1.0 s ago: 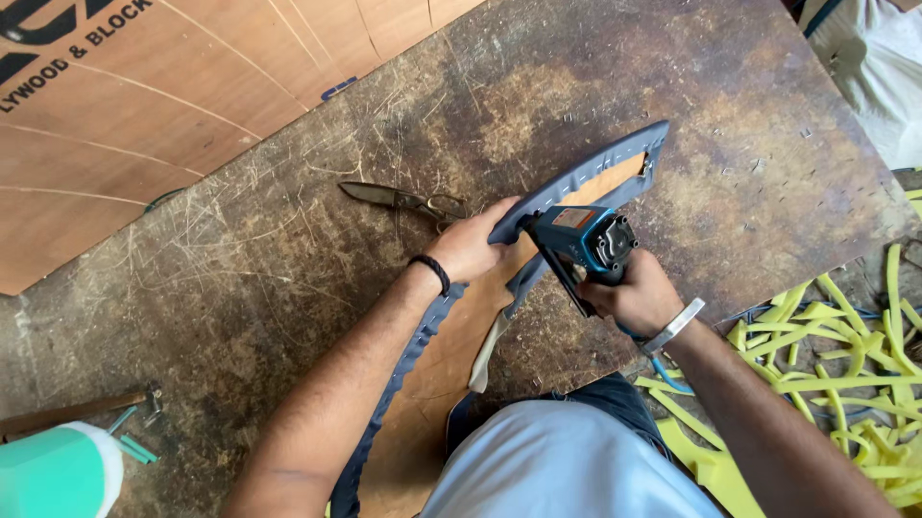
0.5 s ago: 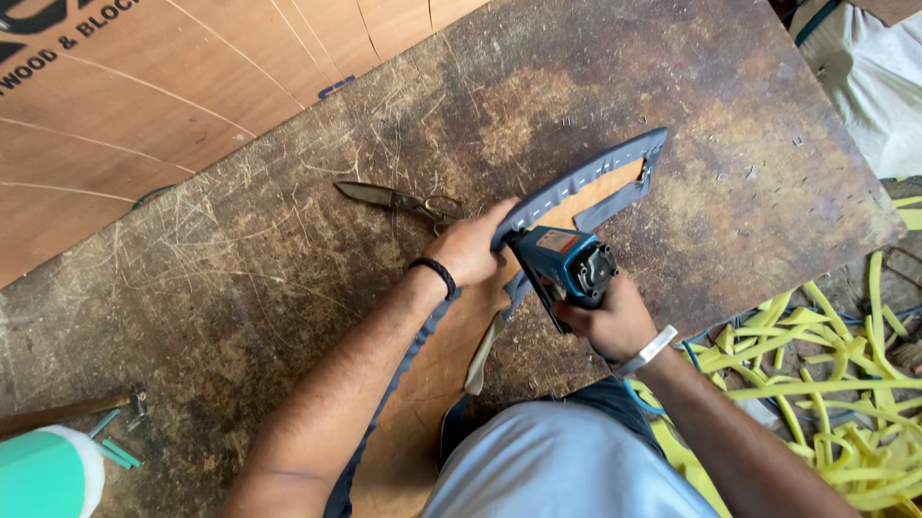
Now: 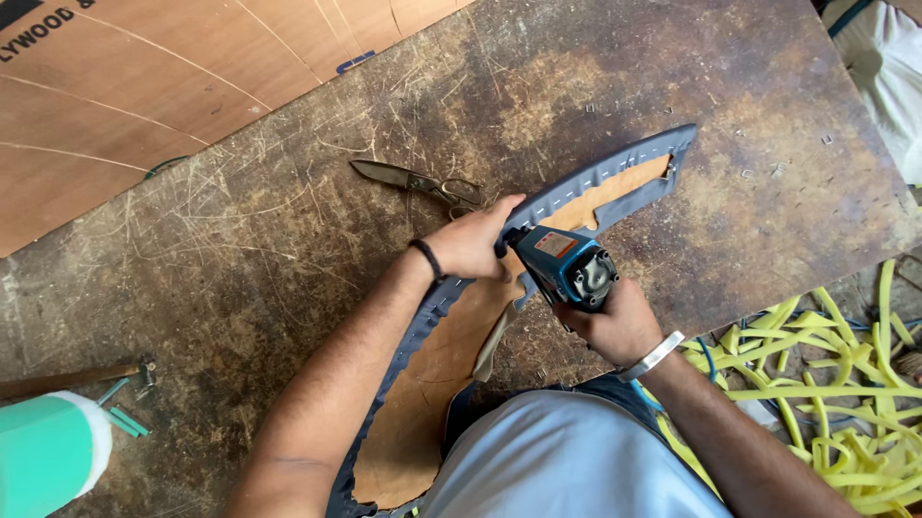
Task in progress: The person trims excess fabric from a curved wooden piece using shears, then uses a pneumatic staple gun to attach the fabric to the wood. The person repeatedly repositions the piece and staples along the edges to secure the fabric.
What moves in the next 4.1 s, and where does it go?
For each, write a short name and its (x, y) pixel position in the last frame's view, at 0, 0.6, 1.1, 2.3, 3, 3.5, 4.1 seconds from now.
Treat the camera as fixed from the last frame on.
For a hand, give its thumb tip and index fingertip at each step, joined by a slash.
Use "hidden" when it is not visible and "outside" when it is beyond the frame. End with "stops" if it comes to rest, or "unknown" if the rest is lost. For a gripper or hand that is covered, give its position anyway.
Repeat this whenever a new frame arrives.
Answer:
curved plywood piece with dark fabric edging: (490, 291) (485, 284) (459, 271) (451, 276) stops
blue pneumatic staple gun: (566, 266) (556, 267) (706, 228) (515, 294) (521, 308) (540, 277) (663, 242)
left hand: (503, 278)/(520, 192) (473, 278)/(496, 210) (387, 349)/(364, 345) (466, 313)/(450, 316) (453, 313)/(450, 312) (432, 303)/(423, 309) (369, 349)/(355, 344)
right hand: (561, 311)/(569, 304) (554, 316)/(571, 313) (698, 268)/(726, 223) (522, 326)/(543, 312) (527, 336)/(548, 326) (536, 307)/(557, 297) (663, 272)/(680, 251)

